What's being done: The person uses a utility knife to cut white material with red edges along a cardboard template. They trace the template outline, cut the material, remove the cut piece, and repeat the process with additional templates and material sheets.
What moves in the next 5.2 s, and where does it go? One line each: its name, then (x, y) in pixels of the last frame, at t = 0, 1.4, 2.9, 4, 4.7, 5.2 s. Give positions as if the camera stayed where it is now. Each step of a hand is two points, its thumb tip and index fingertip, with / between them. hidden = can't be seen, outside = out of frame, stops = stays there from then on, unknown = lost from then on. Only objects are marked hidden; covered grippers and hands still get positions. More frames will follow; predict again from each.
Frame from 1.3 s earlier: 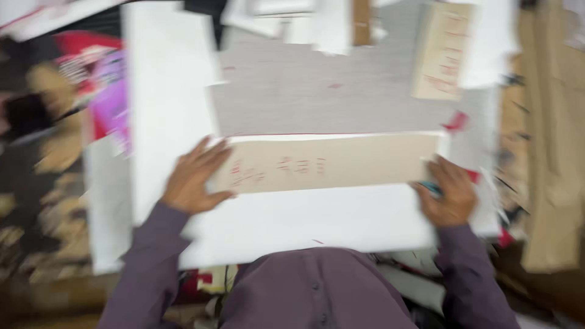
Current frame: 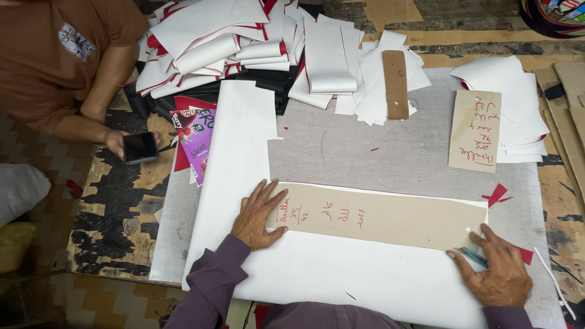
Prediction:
long cardboard template: (375, 217) (377, 220) (374, 219) (363, 220) (373, 216) (366, 219)
teal utility knife: (474, 257) (473, 258) (474, 256) (472, 257) (473, 256) (453, 220)
left hand: (283, 230)/(285, 191) (319, 100)/(321, 78) (284, 228)/(273, 197) (284, 228)/(273, 195) (327, 229)/(309, 193) (330, 230)/(306, 192)
right hand: (451, 255)/(473, 239) (450, 255)/(473, 238) (451, 250)/(475, 236) (453, 253)/(475, 234) (451, 253)/(472, 235) (439, 213)/(428, 200)

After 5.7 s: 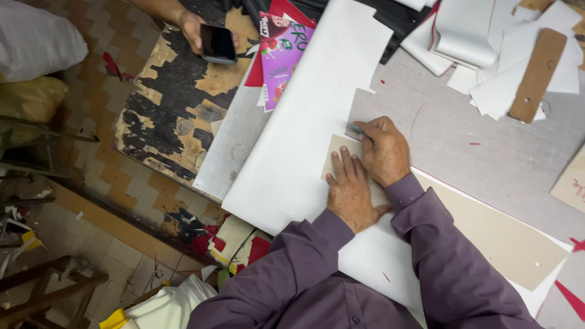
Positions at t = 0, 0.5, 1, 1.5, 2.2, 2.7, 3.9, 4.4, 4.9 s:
long cardboard template: (452, 218) (448, 214) (446, 212) (451, 214) (416, 208) (428, 208) (410, 202) (433, 215) (427, 210)
teal utility knife: (358, 131) (353, 142) (369, 147) (437, 186) (547, 241) outside (521, 316) (530, 286) (514, 269)
left hand: (394, 208)/(354, 155) (393, 208)/(354, 156) (393, 211)/(353, 156) (394, 212)/(349, 159) (386, 216)/(348, 159) (391, 205)/(358, 161) (501, 247)/(549, 251) (464, 228)/(468, 226) (356, 152)/(377, 167)
right hand: (364, 136)/(354, 123) (354, 144)/(348, 137) (349, 145)/(346, 138) (421, 182)/(413, 173) (535, 240)/(525, 231) outside (519, 313)/(531, 304) (508, 280)/(531, 284) (479, 276)/(481, 266)

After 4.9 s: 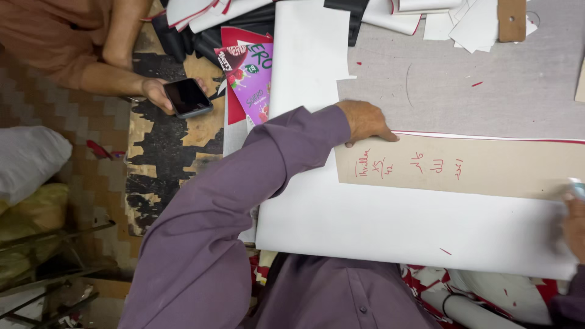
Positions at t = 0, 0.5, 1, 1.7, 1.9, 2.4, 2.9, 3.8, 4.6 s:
long cardboard template: (462, 166) (478, 170) (478, 173) (481, 170) (482, 171) (460, 175) (427, 174) (438, 238) (444, 238)
teal utility knife: (577, 187) (342, 159) (341, 175) (370, 197) (376, 193) (418, 198) outside outside outside
long white panel with red edges: hidden hidden hidden hidden hidden hidden hidden (473, 165) (510, 143)
left hand: (364, 139)/(391, 144) (351, 140)/(400, 144) (357, 141)/(399, 147) (348, 168)/(399, 143) (364, 165)/(409, 145) (372, 168)/(411, 149) (364, 162)/(411, 153) (399, 249)/(416, 242) (361, 161)/(361, 141)
right hand: (543, 208)/(539, 197) (339, 160)/(341, 141) (337, 177)/(339, 159) (367, 200)/(356, 186) (367, 199)/(348, 185) (404, 208)/(388, 188) (576, 220)/(554, 203) outside outside

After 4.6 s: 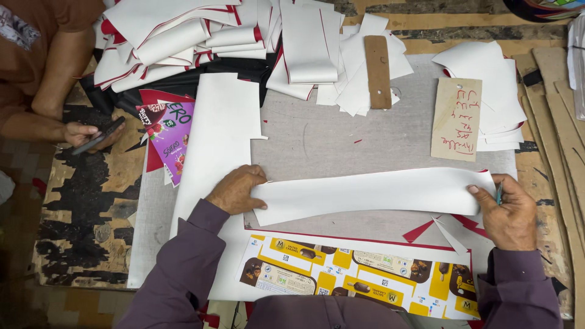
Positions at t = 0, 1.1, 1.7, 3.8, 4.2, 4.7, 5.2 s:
teal utility knife: (499, 194) (473, 184) (499, 190) hidden (325, 50) (319, 72) (315, 77)
long white panel with red edges: (375, 194) (360, 190) (373, 191) hidden (307, 58) (304, 66) (301, 68)
thin red trim strip: hidden (351, 168) (357, 167) (338, 184) (334, 184) stops
left hand: (263, 208)/(266, 190) (249, 186)/(247, 186) (255, 179)/(249, 179) stops
right hand: (472, 190)/(476, 187) (450, 184)/(452, 180) (471, 186)/(475, 180) unknown

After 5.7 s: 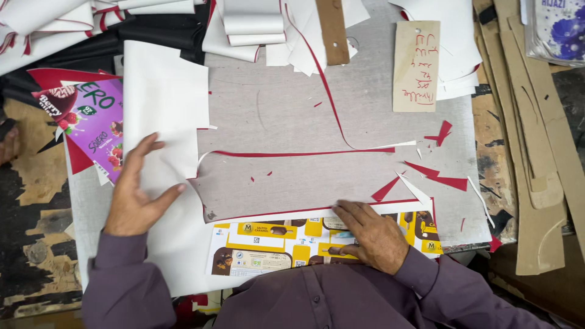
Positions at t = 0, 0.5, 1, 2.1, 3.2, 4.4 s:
long cardboard template: (322, 242) (327, 240) (339, 175) (393, 110) stops
teal utility knife: (310, 138) (358, 239) (399, 180) (418, 203) (416, 188) (283, 33)
large white sheet with red backing: (183, 228) (185, 242) (209, 248) (209, 245) (199, 237) (171, 206)
left hand: (182, 189)/(153, 142) (176, 224)/(125, 211) (176, 217)/(118, 210) (170, 204)/(131, 194) (124, 156)/(113, 143) (266, 171)/(252, 156)
right hand: (340, 253)/(334, 204) (351, 256)/(346, 205) (381, 188)/(383, 176) (392, 218)/(404, 196) (403, 193)/(407, 184) (256, 38)/(255, 13)

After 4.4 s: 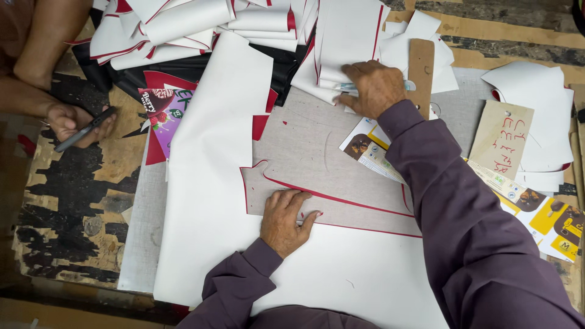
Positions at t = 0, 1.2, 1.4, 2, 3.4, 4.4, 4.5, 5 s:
long cardboard template: (475, 187) (475, 190) (474, 257) (351, 280) (354, 272) (358, 271) (360, 273) (365, 267)
teal utility knife: (370, 87) (484, 169) (442, 275) (485, 293) (488, 260) (501, 245) (501, 250) (456, 307)
large white sheet with red backing: (233, 233) (252, 270) (252, 270) (252, 270) (252, 275) (241, 280) (240, 282) (235, 287)
left hand: (318, 213)/(308, 195) (315, 287)/(305, 246) (302, 287)/(284, 234) (249, 252)/(253, 222) (274, 259)/(271, 227) (275, 257)/(272, 226) (276, 257)/(272, 226) (265, 255)/(245, 207)
right hand: (343, 86)/(349, 64) (470, 181)/(473, 162) (442, 263)/(436, 246) (469, 283)/(478, 268) (471, 262)/(481, 251) (476, 247)/(484, 246) (476, 252)/(489, 251) (435, 302)/(456, 280)

